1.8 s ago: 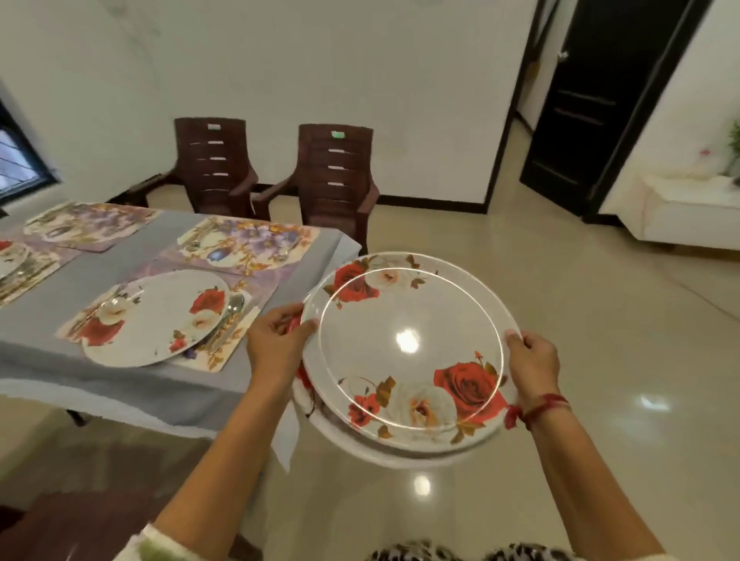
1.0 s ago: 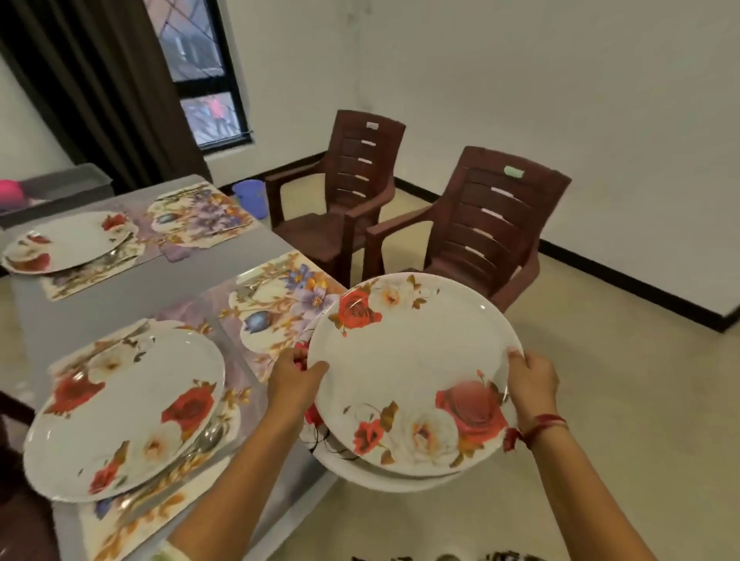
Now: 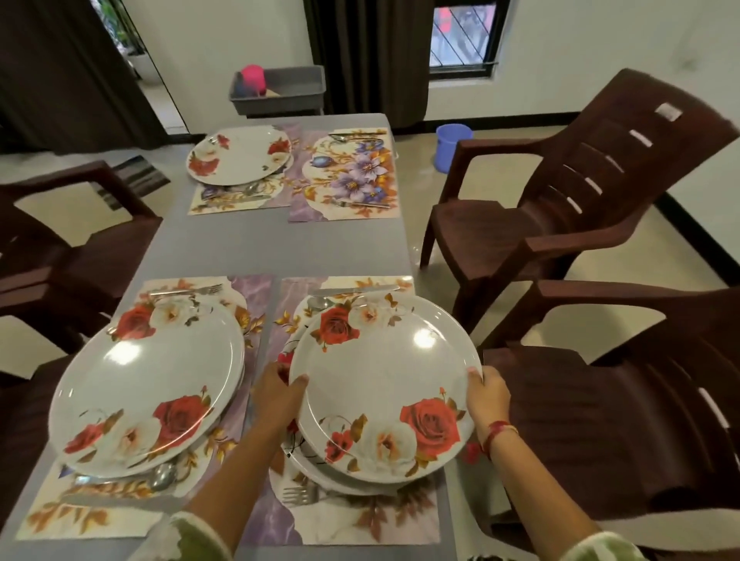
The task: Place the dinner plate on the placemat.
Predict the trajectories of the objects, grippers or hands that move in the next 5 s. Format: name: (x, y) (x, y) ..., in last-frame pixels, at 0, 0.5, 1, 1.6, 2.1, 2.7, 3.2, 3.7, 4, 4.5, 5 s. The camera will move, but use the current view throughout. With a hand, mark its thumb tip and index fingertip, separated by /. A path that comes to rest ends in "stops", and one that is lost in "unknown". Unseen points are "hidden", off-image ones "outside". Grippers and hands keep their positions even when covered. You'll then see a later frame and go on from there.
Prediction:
white plate with red roses: (386, 385) (378, 382) (429, 416) outside outside outside outside outside outside (665, 10) (564, 13)
white plate with pink flowers: (353, 477) (341, 479) (339, 413) stops
left hand: (307, 376)/(297, 367) (294, 365)/(277, 357) (317, 378)/(315, 362) (674, 449)/(640, 418) outside outside outside outside outside (661, 9)/(651, 11) (567, 18)/(561, 19)
right hand: (474, 366)/(467, 372) (472, 371)/(465, 379) (568, 425)/(552, 426) outside outside outside outside outside outside (656, 7)/(653, 5) (545, 12)/(546, 9)

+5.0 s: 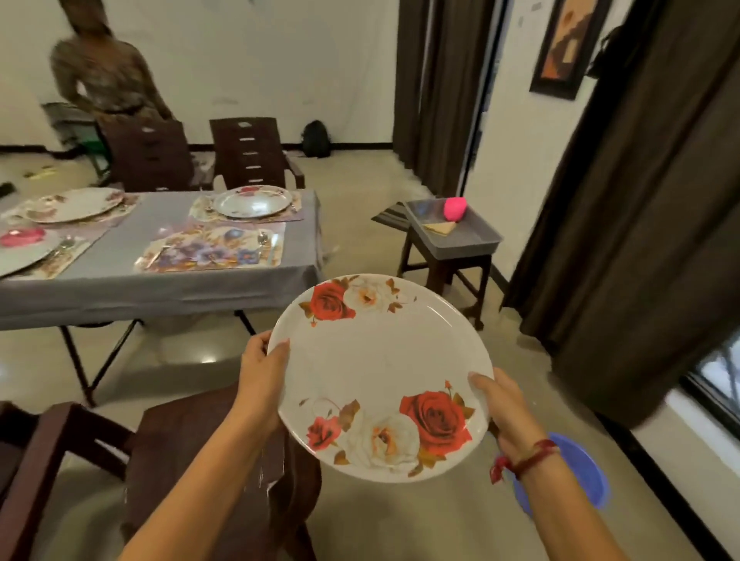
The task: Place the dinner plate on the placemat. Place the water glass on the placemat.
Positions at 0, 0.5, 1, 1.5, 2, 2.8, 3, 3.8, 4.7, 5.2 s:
white plate with red roses: (380, 376) (347, 287) (277, 274) (227, 267) (208, 272) (212, 269) (216, 264) (214, 258) (214, 258) hidden
left hand: (285, 343)/(285, 335) (286, 269)/(282, 269) (224, 263)/(223, 266) (180, 264)/(177, 268) (172, 277)/(161, 279) (172, 271)/(161, 272) (178, 265)/(167, 267) (212, 225)/(190, 224) (365, 190)/(360, 185) (426, 183)/(423, 180)
right hand: (469, 379)/(465, 373) (406, 258)/(399, 259) (326, 233)/(320, 231) (266, 222)/(267, 219) (242, 225)/(242, 216) (244, 227)/(246, 220) (247, 222)/(249, 217) (253, 205)/(247, 203) (390, 180)/(389, 176) (458, 180)/(456, 178)

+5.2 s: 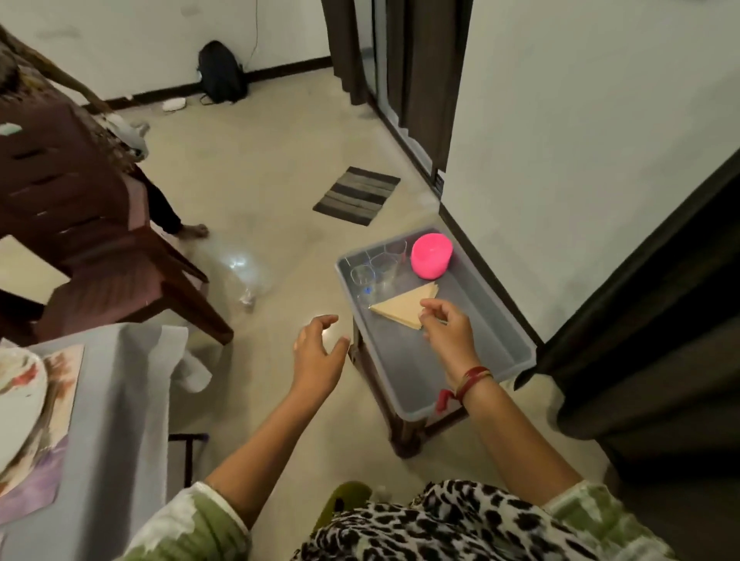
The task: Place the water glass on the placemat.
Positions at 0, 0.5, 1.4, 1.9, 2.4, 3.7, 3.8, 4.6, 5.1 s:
clear water glass: (393, 257) (393, 257) (393, 257) (393, 257) (393, 257) (371, 206) (381, 211) (435, 276) (430, 251)
clear water glass: hidden (384, 271) (384, 271) (384, 271) (384, 271) (358, 229) (364, 232) (412, 289) (406, 265)
clear water glass: hidden (359, 265) (359, 265) (359, 265) (359, 265) hidden hidden (399, 254) (380, 223)
clear water glass: (364, 281) (364, 281) (364, 281) (364, 281) (364, 281) hidden hidden (385, 277) (372, 248)
left hand: (343, 336)/(335, 317) (338, 260)/(334, 248) (364, 242)/(362, 232) (385, 223)/(383, 214) (375, 255)/(365, 243) (358, 197)/(362, 199) (364, 198)/(369, 200) (393, 263)/(397, 257) (376, 229)/(378, 231)
right hand: (425, 314)/(419, 303) (418, 265)/(415, 257) (410, 268)/(413, 266) (428, 259)/(431, 267) (411, 249)/(420, 253) (362, 201)/(365, 206) (372, 201)/(373, 208) (419, 262)/(422, 273) (415, 242)/(419, 252)

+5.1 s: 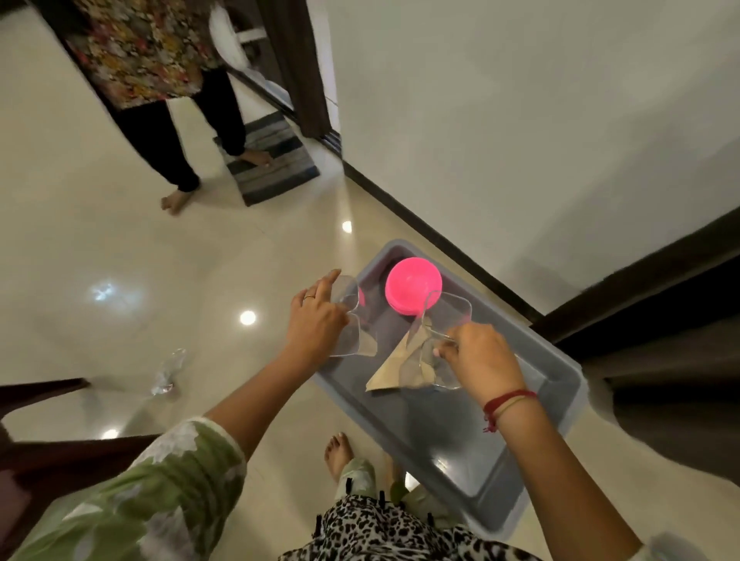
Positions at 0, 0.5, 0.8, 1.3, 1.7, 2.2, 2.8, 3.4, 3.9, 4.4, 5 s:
clear water glass: (439, 318) (249, 354) outside outside outside outside outside outside outside outside outside
clear water glass: (428, 365) (270, 407) outside outside outside outside outside outside outside outside outside
clear water glass: (346, 296) (129, 416) outside outside hidden outside outside outside outside stops
clear water glass: (350, 337) (176, 460) outside outside outside outside outside outside outside outside outside
left hand: (350, 315)/(348, 308) (146, 456)/(134, 472) outside outside outside outside outside outside unknown
right hand: (437, 340)/(446, 350) (256, 394)/(267, 394) outside outside outside outside outside outside outside outside unknown

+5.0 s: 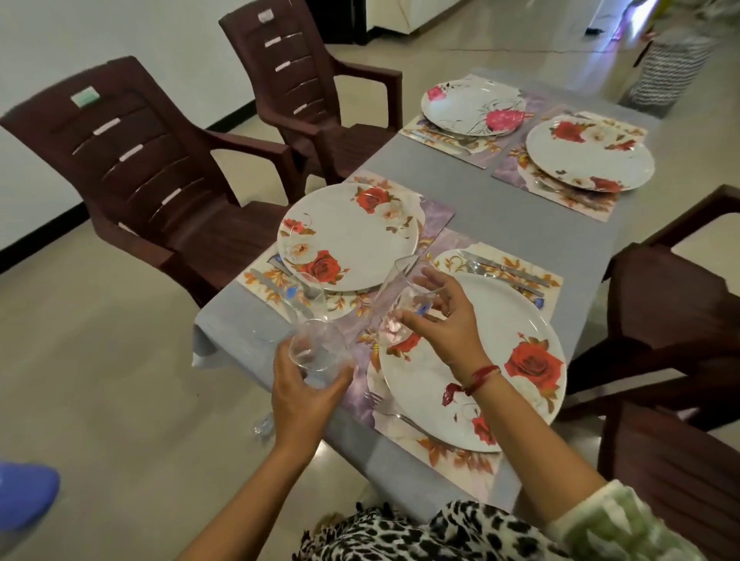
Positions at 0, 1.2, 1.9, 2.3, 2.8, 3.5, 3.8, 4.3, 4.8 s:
clear water glass: (407, 298) (568, 322) (459, 223) (442, 233) (451, 243) stops
clear water glass: (320, 353) (413, 315) (418, 280) (416, 279) (435, 276) (617, 340) outside outside hidden
left hand: (351, 365)/(310, 335) (466, 327)/(396, 296) (456, 267)/(387, 270) (452, 266)/(389, 273) (473, 263)/(407, 270) (657, 353)/(575, 310) outside/(729, 451) outside unknown
right hand: (397, 312)/(420, 270) (567, 327)/(608, 298) (463, 233)/(467, 201) (448, 246)/(450, 210) (467, 237)/(481, 195) (574, 385)/(590, 318) outside/(720, 477) outside unknown

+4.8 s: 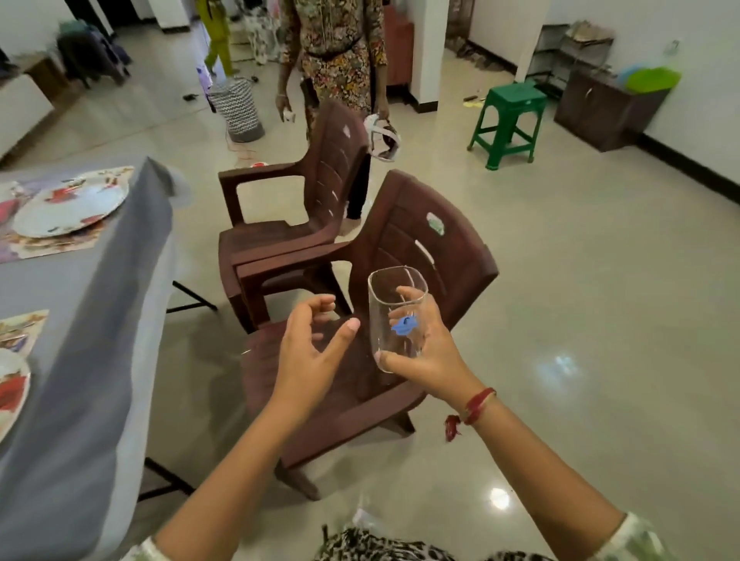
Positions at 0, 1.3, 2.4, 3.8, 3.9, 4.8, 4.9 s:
clear water glass: (398, 317) (458, 92) (284, 37) (42, 141) (39, 148) (33, 163) (33, 163)
left hand: (354, 322)/(338, 299) (432, 106)/(422, 102) (278, 53)/(270, 53) (70, 131)/(63, 132) (65, 136)/(59, 136) (55, 145)/(49, 147) (56, 146)/(50, 146)
right hand: (380, 355)/(398, 291) (458, 102)/(448, 88) (292, 42)/(275, 38) (50, 141)/(32, 142) (44, 147)/(27, 150) (45, 161)/(16, 167) (47, 162)/(15, 167)

